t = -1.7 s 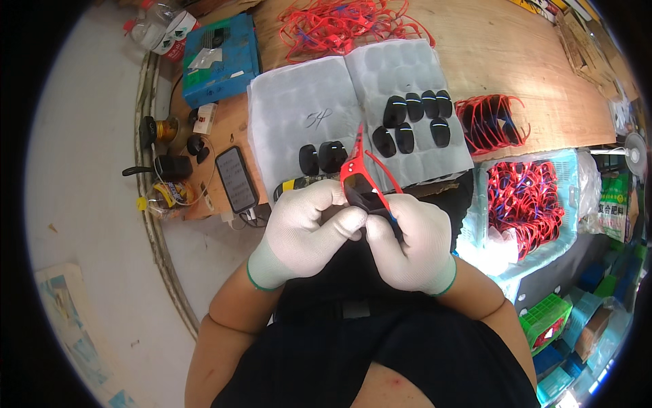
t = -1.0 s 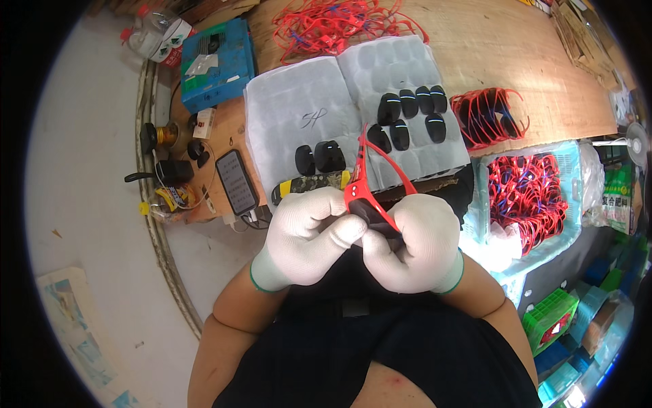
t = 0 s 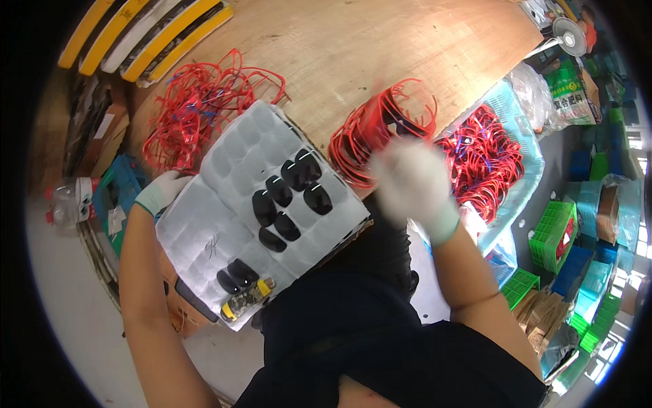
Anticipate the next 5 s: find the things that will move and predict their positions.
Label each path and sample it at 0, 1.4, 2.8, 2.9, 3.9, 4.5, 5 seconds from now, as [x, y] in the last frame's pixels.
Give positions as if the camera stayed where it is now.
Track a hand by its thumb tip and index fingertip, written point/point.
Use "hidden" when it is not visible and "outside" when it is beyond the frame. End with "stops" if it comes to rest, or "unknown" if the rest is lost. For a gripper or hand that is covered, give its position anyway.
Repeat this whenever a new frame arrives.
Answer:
red sunglasses with dark lenses: [392, 133] [411, 116] stops
red and blue sunglasses frame: [181, 163] [151, 165] [133, 189] [127, 191] [109, 215] [249, 316] [266, 319]
dark sunglass lens: [264, 207] [264, 207] [265, 198] [266, 199] [301, 241] [267, 315] [280, 326]
left hand: [190, 172]/[190, 175] [127, 199]/[137, 200] [113, 184]/[112, 169] [111, 185]/[110, 168] [121, 231]/[128, 225] [269, 347]/[269, 332] [273, 347]/[283, 340]
right hand: [384, 163]/[387, 163] [302, 196]/[299, 179] [268, 199]/[276, 193] [268, 196]/[277, 190] [314, 252]/[311, 238] [268, 316]/[272, 307] [288, 317]/[281, 319]

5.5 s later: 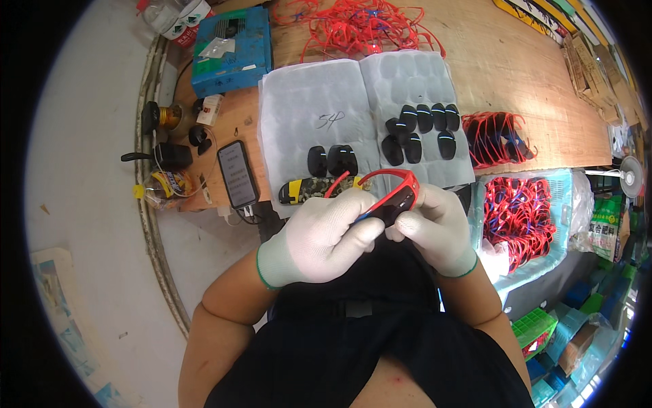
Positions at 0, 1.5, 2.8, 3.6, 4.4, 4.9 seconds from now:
red and blue sunglasses frame: [382, 202] [429, 190] [393, 195] [395, 202] [399, 205] [410, 183]
dark sunglass lens: [393, 207] [412, 217] hidden hidden hidden hidden
dark sunglass lens: [317, 160] [310, 142] [393, 204] [385, 212] [389, 218] [394, 180]
left hand: [377, 224]/[380, 217] [316, 152]/[304, 141] [376, 195]/[382, 196] [370, 202]/[382, 208] [374, 215]/[376, 210] [389, 205]/[393, 194]
right hand: [401, 218]/[389, 217] [403, 229]/[409, 169] [405, 224]/[392, 226] [404, 228]/[390, 235] [395, 237]/[403, 232] [399, 208]/[397, 203]

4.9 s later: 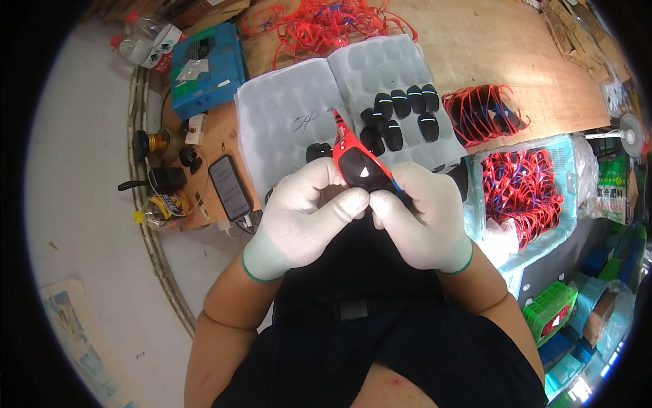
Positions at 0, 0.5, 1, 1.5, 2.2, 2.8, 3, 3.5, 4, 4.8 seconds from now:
red and blue sunglasses frame: [369, 171] [364, 182] [374, 196] [378, 182] [494, 114] [487, 109] [490, 107] [502, 105] stops
dark sunglass lens: [364, 171] [358, 186] [369, 201] [375, 184] hidden hidden hidden hidden hidden hidden
red and blue sunglasses frame: hidden hidden hidden hidden [297, 45] [282, 34] [283, 26] outside [250, 104] [343, 186]
dark sunglass lens: [373, 118] [373, 118] [373, 118] [373, 118] [373, 118] [373, 118] [373, 118] [373, 118] [369, 119] [363, 195]
left hand: [361, 198]/[367, 186] [337, 183]/[345, 197] [365, 223]/[360, 226] [361, 182]/[354, 164] [279, 58]/[259, 56] [256, 21]/[247, 33] [257, 3]/[263, 10] outside [249, 118]/[255, 96] [350, 217]/[358, 206]
right hand: [374, 199]/[372, 194] [371, 209]/[369, 207] [378, 229]/[380, 222] [391, 205]/[393, 196] [499, 105]/[495, 113] [482, 98]/[472, 87] [485, 96]/[478, 89] [421, 101]/[430, 104] [373, 130]/[379, 125] [379, 199]/[377, 168]

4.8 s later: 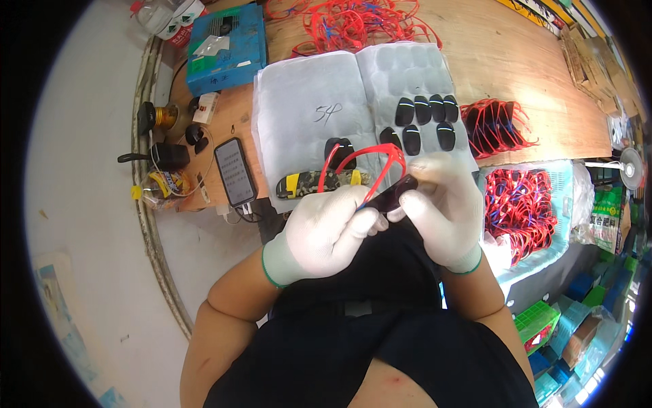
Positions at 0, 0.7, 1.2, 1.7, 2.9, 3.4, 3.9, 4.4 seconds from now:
red and blue sunglasses frame: [369, 184] [376, 205] [381, 206] [377, 226] [395, 191] [385, 186] [391, 186] [381, 200]
dark sunglass lens: [392, 195] [384, 218] [385, 220] [387, 244] [384, 214] hidden hidden hidden
dark sunglass lens: [334, 153] [334, 153] [334, 153] [334, 153] [369, 189] [383, 193] [386, 194] [376, 204]
left hand: [372, 215]/[381, 205] [366, 234]/[373, 229] [372, 242]/[390, 210] [349, 255]/[374, 236] [372, 196]/[370, 172] [362, 184]/[382, 180] [368, 181]/[377, 183] [361, 181]/[366, 184]
right hand: [402, 201]/[406, 170] [398, 211]/[387, 225] [387, 233]/[380, 235] [381, 251]/[391, 214] [380, 230]/[383, 198] [397, 213]/[382, 215] [400, 210]/[395, 215] [383, 222]/[377, 210]

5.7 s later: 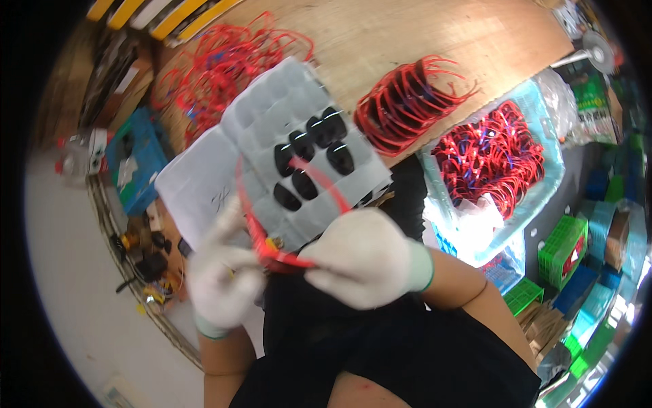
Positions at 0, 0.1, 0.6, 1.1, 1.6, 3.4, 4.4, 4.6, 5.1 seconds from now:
red and blue sunglasses frame: [288, 257] [388, 124] [430, 85] [442, 80] stops
red and blue sunglasses frame: hidden hidden [182, 114] [132, 137] [104, 133] [261, 303] [269, 309] [263, 270] [264, 263]
red and blue sunglasses frame: hidden hidden hidden [179, 146] [237, 115] stops
dark sunglass lens: [286, 196] [286, 196] [286, 196] [286, 196] [289, 192] [270, 313] [295, 319] [286, 295] [278, 290]
dark sunglass lens: [253, 225] [253, 225] [253, 225] [253, 225] [253, 225] [253, 225] [253, 225] [252, 216] [242, 278]
left hand: [253, 258]/[244, 232] [189, 179]/[189, 175] [185, 112]/[192, 118] [122, 150]/[139, 129] [97, 149]/[105, 123] [266, 336]/[268, 313] [241, 252]/[244, 248] [266, 222]/[246, 201] [220, 272]/[216, 254]
right hand: [323, 260]/[319, 250] [392, 154]/[388, 141] [436, 76]/[435, 76] [370, 116]/[373, 102] [296, 199]/[302, 191] [287, 315]/[280, 311] [308, 323]/[302, 318] [300, 308]/[266, 275] [294, 288]/[267, 256]

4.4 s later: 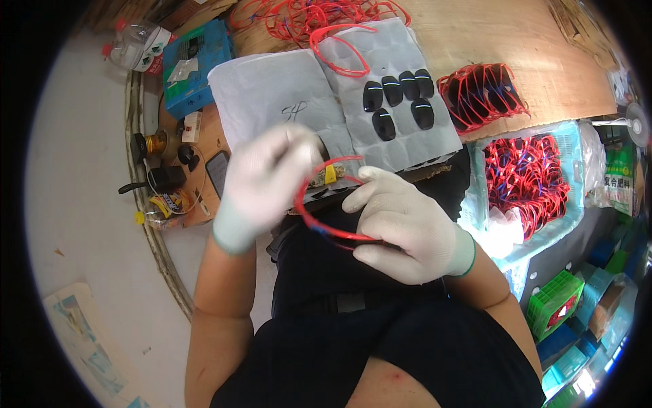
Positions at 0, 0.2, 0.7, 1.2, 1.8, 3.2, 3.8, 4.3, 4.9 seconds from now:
red and blue sunglasses frame: [326, 226] [344, 174] [334, 176] [313, 171] [288, 176] [194, 168] [195, 160] [242, 172] [235, 192]
dark sunglass lens: [357, 242] [362, 207] [339, 211] hidden hidden hidden hidden hidden hidden
dark sunglass lens: [321, 150] [314, 143] [305, 178] [299, 184] [284, 190] hidden hidden [244, 184] [237, 209]
left hand: [317, 154]/[314, 158] [326, 154]/[311, 128] [291, 163]/[288, 147] [263, 159]/[294, 157] [242, 186]/[286, 161] [188, 181]/[201, 155] [187, 171]/[195, 155] [232, 196]/[243, 173] [231, 224]/[250, 182]
right hand: [365, 253]/[365, 242] [363, 232]/[350, 176] [353, 216]/[341, 169] [350, 220]/[352, 212] [345, 218]/[335, 231] [270, 215]/[275, 201] [282, 211]/[295, 200] [299, 212]/[315, 202] [287, 239]/[303, 228]

